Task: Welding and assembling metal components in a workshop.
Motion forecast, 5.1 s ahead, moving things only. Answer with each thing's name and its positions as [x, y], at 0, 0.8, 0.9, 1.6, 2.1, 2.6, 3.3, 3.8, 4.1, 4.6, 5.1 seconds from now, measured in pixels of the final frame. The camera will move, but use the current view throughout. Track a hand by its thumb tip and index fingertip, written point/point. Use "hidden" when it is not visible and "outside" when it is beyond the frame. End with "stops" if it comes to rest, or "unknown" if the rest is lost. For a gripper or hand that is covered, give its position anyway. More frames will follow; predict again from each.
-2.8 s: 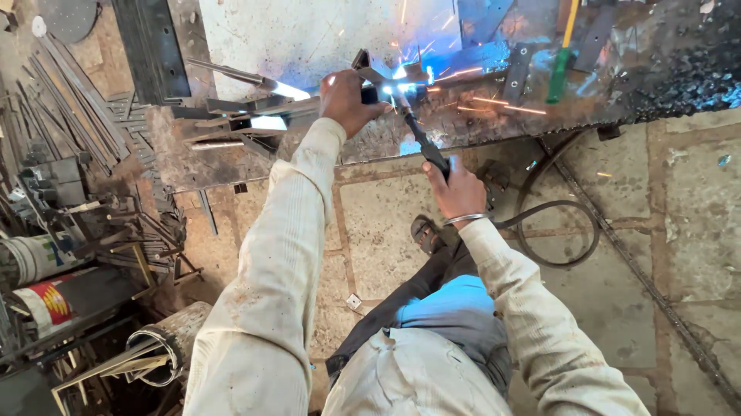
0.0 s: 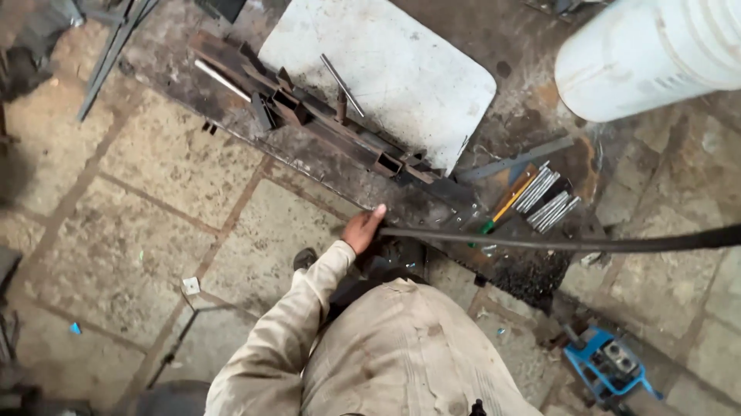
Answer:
black MIG welding torch with cable: hidden [442, 79] [427, 83] [393, 105] [393, 105] [394, 100] [392, 107] [395, 93] [402, 98] [405, 92] [411, 94]
left hand: [385, 213]/[380, 225] [391, 171]/[379, 181] [390, 170]/[378, 179] [383, 161]/[375, 166] [384, 166]/[377, 167] [383, 164]/[375, 166] [382, 165]/[377, 164] [385, 165]/[377, 167] [384, 160]/[377, 160] [385, 160]/[380, 160] [387, 164]/[380, 176]
right hand: [672, 106]/[669, 133] [436, 79]/[479, 83] [421, 82]/[467, 80] [390, 106]/[433, 96] [390, 103]/[420, 102] [394, 100]/[436, 92] [387, 107]/[417, 105] [393, 96]/[432, 90] [401, 101]/[445, 94] [400, 98]/[444, 87] [406, 98]/[451, 89]

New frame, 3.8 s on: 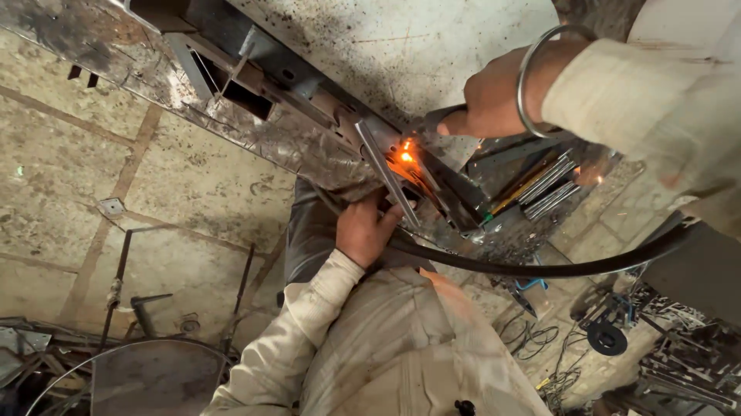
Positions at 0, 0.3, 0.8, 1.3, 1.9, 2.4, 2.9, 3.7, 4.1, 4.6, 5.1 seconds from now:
black MIG welding torch with cable: [447, 119] [453, 125] [465, 124] [471, 123] [493, 119] [502, 117] [515, 124] [526, 147] [526, 154] [522, 162] [515, 170]
left hand: [406, 206]/[389, 193] [408, 205]/[392, 188] [410, 206]/[395, 188] [409, 208]/[393, 209] [407, 205]/[377, 218] [407, 204]/[375, 211] [409, 200]/[387, 197] [371, 201]/[371, 189] [382, 192]/[370, 201] [384, 190]/[376, 199] [381, 190]/[374, 193]
right hand: [445, 134]/[507, 129] [453, 134]/[524, 140] [455, 133]/[530, 140] [463, 130]/[537, 138] [482, 118]/[543, 138] [494, 117]/[554, 137] [507, 124]/[542, 147] [521, 144]/[532, 166] [524, 151]/[536, 169] [523, 160]/[524, 178] [518, 172]/[515, 188]

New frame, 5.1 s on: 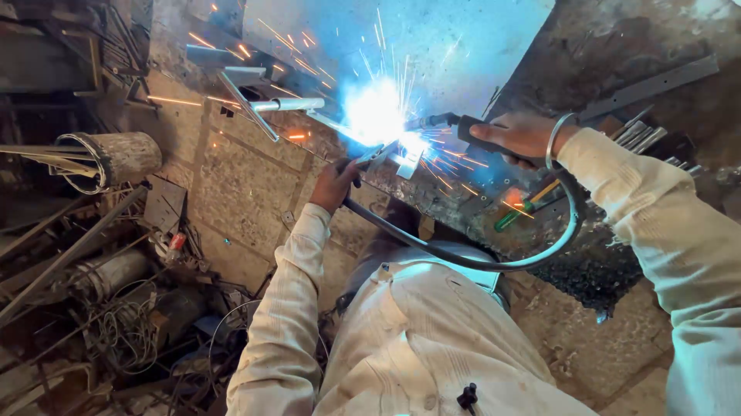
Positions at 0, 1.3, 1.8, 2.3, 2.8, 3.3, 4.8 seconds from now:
black MIG welding torch with cable: [482, 133] [485, 144] [483, 146] [484, 149] [484, 151] [483, 150] [478, 161]
right hand: [473, 132]/[499, 156] [481, 143]/[509, 172] [476, 144]/[492, 165] [480, 146]/[497, 167] [479, 150]/[493, 170] [479, 151]/[486, 169] [480, 162]/[494, 180]

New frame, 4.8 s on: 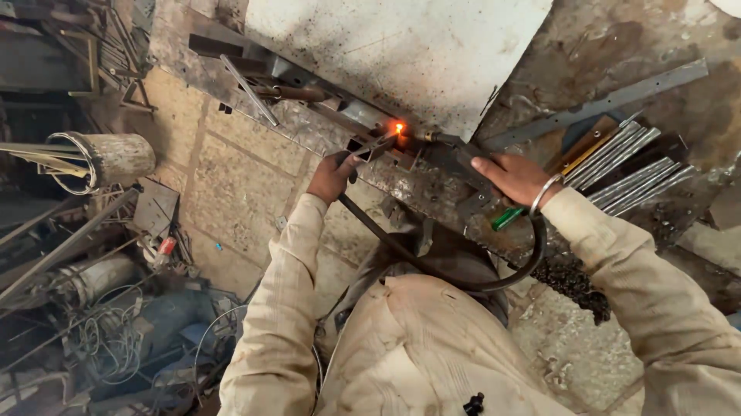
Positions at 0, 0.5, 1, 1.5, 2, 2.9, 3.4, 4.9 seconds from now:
black MIG welding torch with cable: [476, 162] [475, 164] [474, 165] [472, 163] [477, 162] [415, 248] [393, 219] [394, 210]
left hand: [357, 156]/[361, 162] [358, 159]/[358, 167] [355, 156]/[362, 158] [356, 157]/[359, 162] [360, 153]/[361, 161] [354, 202]/[350, 185] [385, 208]/[370, 175] [385, 209]/[367, 171]
right hand: [478, 162]/[492, 181] [477, 167]/[484, 186] [475, 168]/[486, 191] [473, 169]/[485, 191] [479, 167]/[500, 190] [418, 258]/[398, 251] [391, 233]/[383, 229] [391, 224]/[382, 224]

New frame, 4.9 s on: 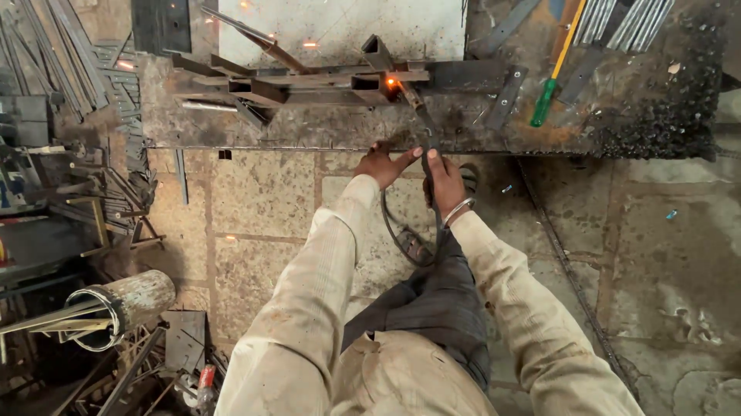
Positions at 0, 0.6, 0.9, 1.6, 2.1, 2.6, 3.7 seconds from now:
black MIG welding torch with cable: [430, 139] [425, 139] [428, 140] [427, 140] [426, 138] [448, 164] [446, 102]
left hand: [419, 153]/[383, 140] [417, 155]/[385, 139] [418, 154]/[384, 143] [418, 155]/[397, 147] [414, 153]/[393, 147] [401, 171]/[379, 151] [325, 197]/[328, 179]
right hand: [434, 151]/[423, 167] [430, 150]/[424, 170] [431, 149]/[425, 169] [431, 149]/[425, 170] [430, 148]/[423, 166] [449, 182]/[435, 194] [446, 117]/[411, 117]

